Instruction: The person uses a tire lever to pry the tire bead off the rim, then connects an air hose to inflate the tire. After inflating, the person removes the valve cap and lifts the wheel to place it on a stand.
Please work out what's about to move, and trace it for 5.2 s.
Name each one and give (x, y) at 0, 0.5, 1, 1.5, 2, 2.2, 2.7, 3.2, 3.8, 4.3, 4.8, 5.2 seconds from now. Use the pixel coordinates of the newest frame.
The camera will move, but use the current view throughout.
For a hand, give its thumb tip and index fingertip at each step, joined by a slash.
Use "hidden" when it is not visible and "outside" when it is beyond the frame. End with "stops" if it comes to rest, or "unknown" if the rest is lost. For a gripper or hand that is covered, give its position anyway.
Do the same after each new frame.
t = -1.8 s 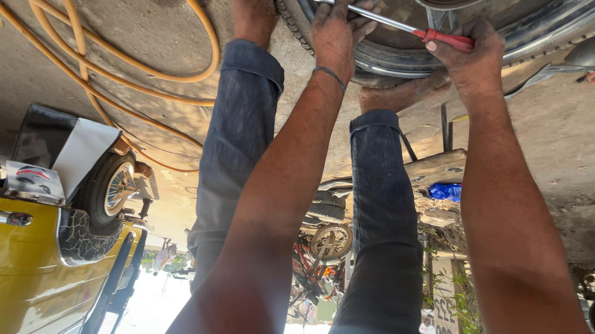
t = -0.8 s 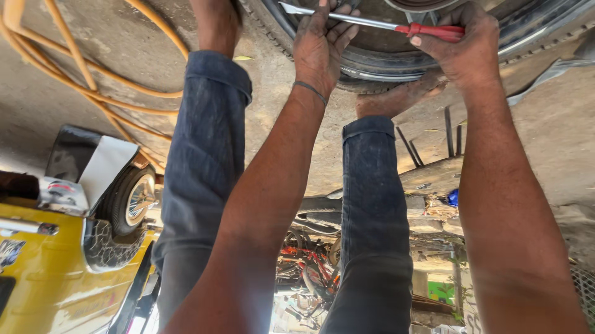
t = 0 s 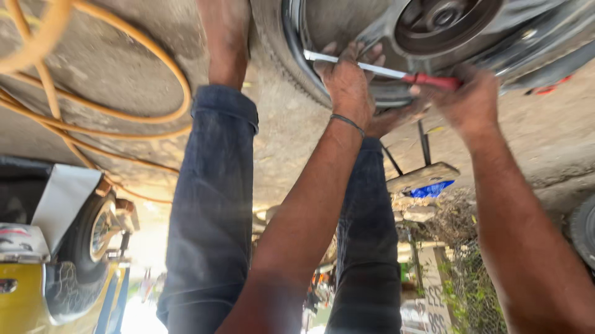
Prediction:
red-handled screwdriver (tire lever): (383, 71) (338, 131) (258, 141) (274, 62) (267, 56) (264, 55) (258, 53) (260, 56) (460, 164) (485, 134) stops
left hand: (353, 51)/(337, 47) (323, 83)/(321, 85) (279, 98)/(262, 73) (272, 91)/(257, 71) (264, 81)/(251, 67) (262, 78)/(250, 67) (257, 78)/(243, 63) (260, 83)/(238, 60) (261, 104)/(250, 87) (261, 162)/(263, 142) (386, 222)/(396, 206) (246, 140)/(254, 120)
right hand: (417, 88)/(434, 72) (343, 159)/(329, 161) (239, 174)/(238, 171) (226, 168)/(235, 153) (209, 172)/(219, 153) (214, 166)/(224, 147) (219, 165)/(228, 146) (224, 159)/(236, 139) (445, 186)/(457, 182) (484, 145)/(491, 142) (477, 154)/(486, 150) (478, 147)/(485, 145)

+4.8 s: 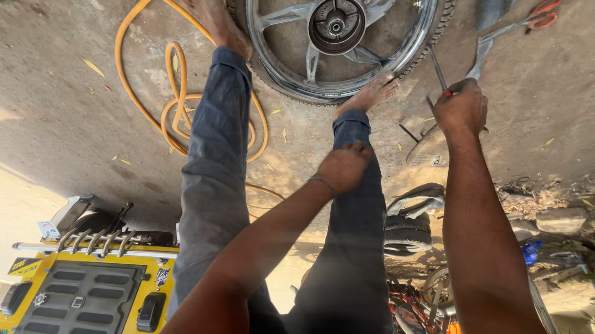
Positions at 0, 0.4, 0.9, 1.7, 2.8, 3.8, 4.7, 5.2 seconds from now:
red-handled screwdriver (tire lever): (443, 85) (443, 84) (442, 70) (443, 73) (442, 71) (447, 72) (444, 75) (484, 30)
left hand: (360, 165)/(367, 152) (253, 126)/(257, 116) (284, 128)/(278, 121) (260, 120)/(259, 115) (301, 129)/(294, 126) (319, 141)/(311, 139) (320, 147)/(311, 143) (321, 152)/(315, 151)
right hand: (442, 98)/(453, 92) (442, 92)/(452, 89) (442, 81)/(451, 76) (452, 85)/(452, 80) (453, 80)/(455, 77) (449, 80)/(461, 77) (444, 86)/(453, 79) (423, 89)/(435, 82)

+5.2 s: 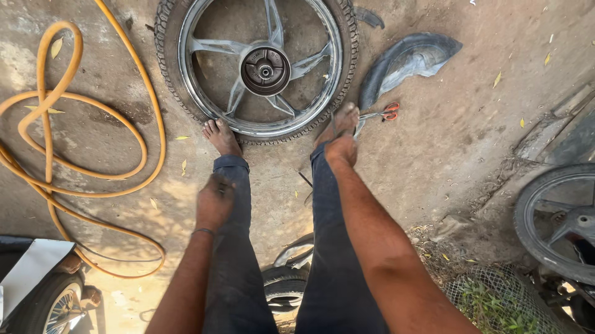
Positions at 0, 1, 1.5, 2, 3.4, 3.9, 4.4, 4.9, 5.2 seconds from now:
red-handled screwdriver (tire lever): (332, 126) (314, 107) stops
motorcycle wheel with tire: (265, 71) (265, 71) (265, 71) (240, 77) (273, 117) stops
orange air hose: (45, 107) (45, 107) (45, 107) (157, 181) (304, 160) (294, 191) (251, 184) (245, 188) (255, 195)
left hand: (232, 183)/(225, 181) (327, 173)/(320, 171) (249, 148)/(230, 144) (195, 107)/(187, 104) (323, 167)/(314, 167) (332, 172)/(322, 168) (295, 162)/(286, 157) (348, 163)/(344, 170) (372, 173)/(379, 181)
right hand: (325, 141)/(333, 138) (380, 143)/(384, 135) (337, 129)/(338, 125) (247, 144)/(254, 144) (363, 32)/(360, 43) unknown

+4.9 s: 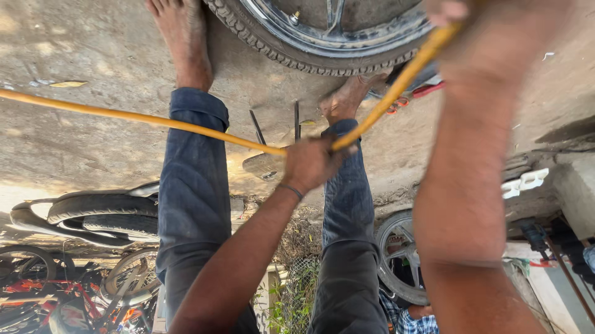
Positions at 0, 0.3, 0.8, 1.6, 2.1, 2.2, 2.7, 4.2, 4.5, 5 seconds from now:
motorcycle wheel with tire: (339, 14) (339, 14) (339, 14) (339, 14) outside outside outside outside outside outside
orange air hose: (251, 145) (228, 146) (215, 139) (216, 140) (214, 140) stops
left hand: (355, 150)/(335, 151) (365, 175)/(358, 183) (375, 175)/(370, 189) (380, 169)/(365, 195) (377, 173)/(364, 194) (377, 171)/(364, 194) (380, 171)/(366, 194) (366, 183)/(365, 185) (364, 187)/(364, 186) (361, 186)/(360, 188)
right hand: outside (297, 2)/outside (308, 20)/(317, 8) (303, 33)/(315, 13) (289, 68)/(322, 8) (289, 66)/(320, 7) (294, 66)/(322, 6) (277, 69)/(317, 5) (279, 70)/(316, 10) (277, 69)/(316, 10)

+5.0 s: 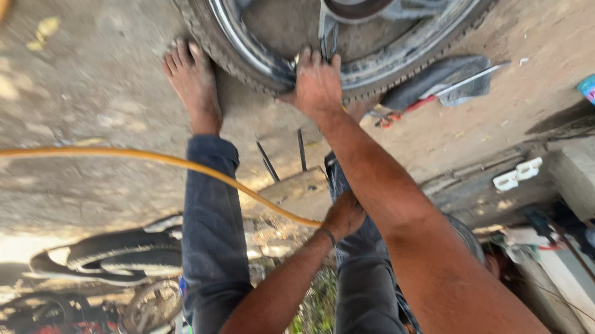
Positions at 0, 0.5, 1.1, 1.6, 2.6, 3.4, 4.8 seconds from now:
motorcycle wheel with tire: (358, 7) outside outside outside outside outside (359, 0)
orange air hose: (228, 180) (221, 176) stops

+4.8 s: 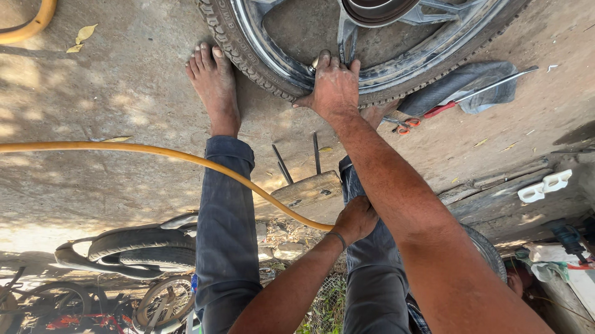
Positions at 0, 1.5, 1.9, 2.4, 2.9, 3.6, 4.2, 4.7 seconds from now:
left hand: (380, 207)/(376, 209) (383, 199)/(377, 221) (383, 204)/(379, 215) (379, 209)/(374, 215) (380, 203)/(375, 216) (379, 206)/(376, 214) (383, 200)/(378, 217) (382, 204)/(378, 211)

